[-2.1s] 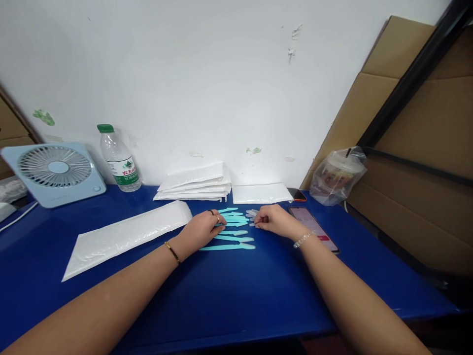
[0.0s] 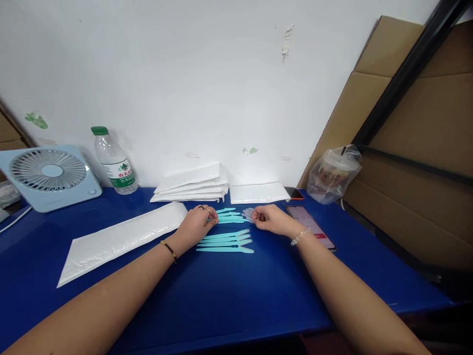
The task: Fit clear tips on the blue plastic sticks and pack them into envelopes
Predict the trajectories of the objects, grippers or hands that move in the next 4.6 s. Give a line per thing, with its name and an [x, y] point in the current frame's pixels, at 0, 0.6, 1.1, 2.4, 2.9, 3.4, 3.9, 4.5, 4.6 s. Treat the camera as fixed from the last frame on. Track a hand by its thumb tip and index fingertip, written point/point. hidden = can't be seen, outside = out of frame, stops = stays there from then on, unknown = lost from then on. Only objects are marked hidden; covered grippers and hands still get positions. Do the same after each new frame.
right hand: [257, 225]/[255, 225] [258, 225]/[254, 225] [254, 229]/[251, 230] [252, 223]/[252, 225] [255, 215]/[253, 218] [254, 217]/[255, 221] [245, 221]/[246, 224] [255, 215]/[253, 217] [255, 217]/[254, 220]

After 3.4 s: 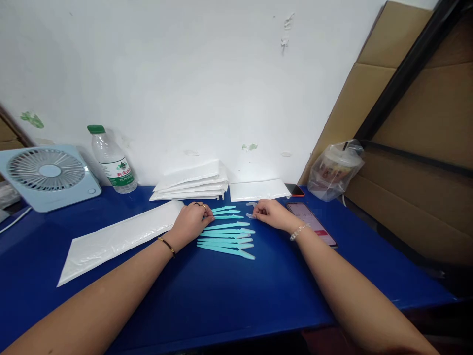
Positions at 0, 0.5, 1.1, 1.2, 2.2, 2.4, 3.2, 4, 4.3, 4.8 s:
left hand: [213, 217]/[211, 220] [217, 219]/[213, 222] [210, 213]/[208, 216] [209, 213]/[208, 216] [214, 213]/[213, 208] [213, 212]/[215, 208] [219, 217]/[222, 205] [226, 250]/[227, 209] [229, 242]/[225, 236] [225, 248]/[222, 239]
right hand: [254, 214]/[255, 218] [245, 218]/[245, 222] [255, 213]/[253, 214] [255, 214]/[254, 217] [248, 208]/[244, 206] [253, 208]/[249, 209] [247, 210]/[245, 209] [241, 214]/[238, 215] [236, 247]/[236, 233] [236, 243]/[230, 235]

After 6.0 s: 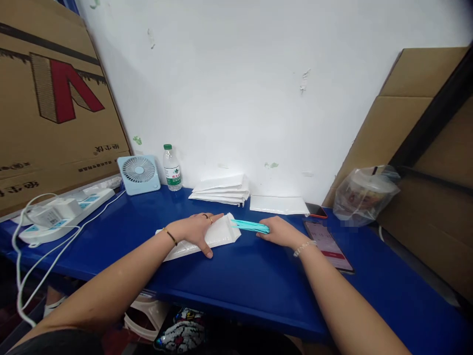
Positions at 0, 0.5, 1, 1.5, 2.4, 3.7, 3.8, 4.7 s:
white padded envelope: [201, 236] [202, 233] [211, 238] [210, 236] [203, 238] [209, 241] [212, 237] [245, 218]
bunch of blue plastic sticks: [252, 227] [248, 229] [250, 235] [253, 235] [251, 248] [242, 245] [247, 239] hidden
left hand: [211, 256]/[225, 212] [214, 245]/[227, 210] [230, 253]/[240, 218] [232, 251]/[242, 218] [224, 255]/[240, 223] [244, 230]/[239, 231] [246, 221]/[242, 224] [245, 191]/[249, 191]
right hand: [258, 234]/[264, 235] [264, 230]/[262, 228] [261, 241]/[251, 232] [260, 244]/[252, 232] [275, 233]/[274, 231] [252, 235]/[253, 236] [250, 235]/[252, 230] [258, 181]/[254, 175]

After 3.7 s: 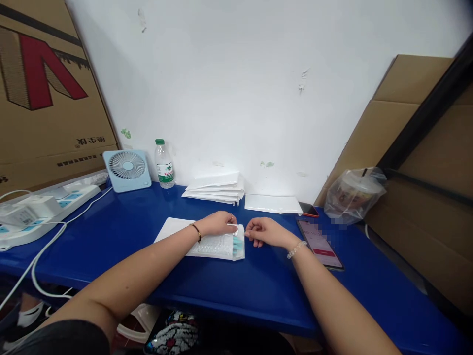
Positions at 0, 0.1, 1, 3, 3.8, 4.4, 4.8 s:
white padded envelope: [202, 241] [206, 236] [243, 218] [214, 176] stops
white padded envelope: [273, 203] [273, 203] [273, 203] [268, 222] [244, 226] [253, 205] [253, 197]
left hand: [239, 229]/[234, 230] [241, 220]/[237, 223] [242, 191]/[246, 190] [194, 264]/[207, 224] [223, 242]/[228, 212] [239, 200]/[248, 188] [248, 188]/[256, 175]
right hand: [247, 234]/[248, 235] [245, 234]/[247, 229] [259, 181]/[253, 175] [267, 225]/[260, 223] [276, 234]/[268, 224] [278, 203]/[265, 204] [270, 204]/[262, 210]

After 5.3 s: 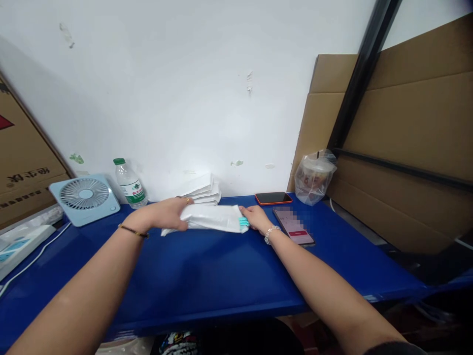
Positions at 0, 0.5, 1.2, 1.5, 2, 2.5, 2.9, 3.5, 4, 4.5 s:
white padded envelope: [207, 219] [183, 241] [177, 241] [171, 238] [169, 211] [145, 236] [146, 240] [140, 242] stops
bunch of blue plastic sticks: [244, 223] [237, 223] [241, 225] [224, 231] [242, 223] [229, 228] [220, 231] [224, 234] [229, 230] [228, 227]
left hand: [184, 226]/[192, 214] [178, 259]/[185, 222] [187, 252]/[198, 226] [175, 247]/[189, 225] [172, 222]/[192, 205] [167, 244]/[180, 211] [181, 245]/[191, 218] [176, 243]/[184, 214] [218, 223]/[218, 233] [211, 219]/[214, 227]
right hand: [239, 206]/[246, 219] [244, 209]/[248, 219] [215, 249]/[215, 245] [233, 239]/[237, 240] [215, 239]/[220, 239] [241, 222]/[244, 226] [228, 233]/[229, 233] [213, 231]/[216, 228] [233, 224]/[237, 223] [238, 207]/[238, 208]

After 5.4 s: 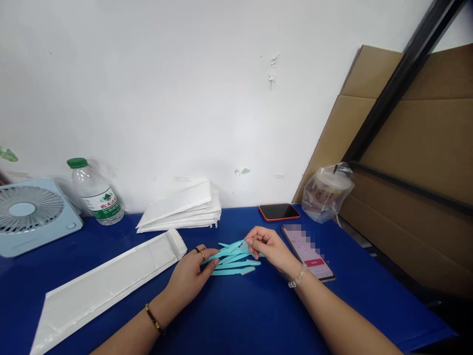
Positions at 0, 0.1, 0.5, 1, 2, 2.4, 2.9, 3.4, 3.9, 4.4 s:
left hand: [218, 258]/[223, 255] [218, 258]/[222, 255] [217, 261]/[224, 257] [228, 295]/[231, 289] [219, 276]/[219, 278] [227, 302]/[224, 297] [223, 290]/[222, 291] [225, 282]/[226, 273] [220, 279]/[217, 284] [222, 279]/[224, 275]
right hand: [248, 239]/[248, 243] [246, 241]/[246, 244] [241, 245]/[241, 249] [255, 271]/[254, 269] [255, 272]/[255, 273] [256, 303]/[254, 293] [261, 280]/[264, 279] [253, 273]/[255, 274] [262, 272]/[263, 273] [264, 259]/[263, 259]

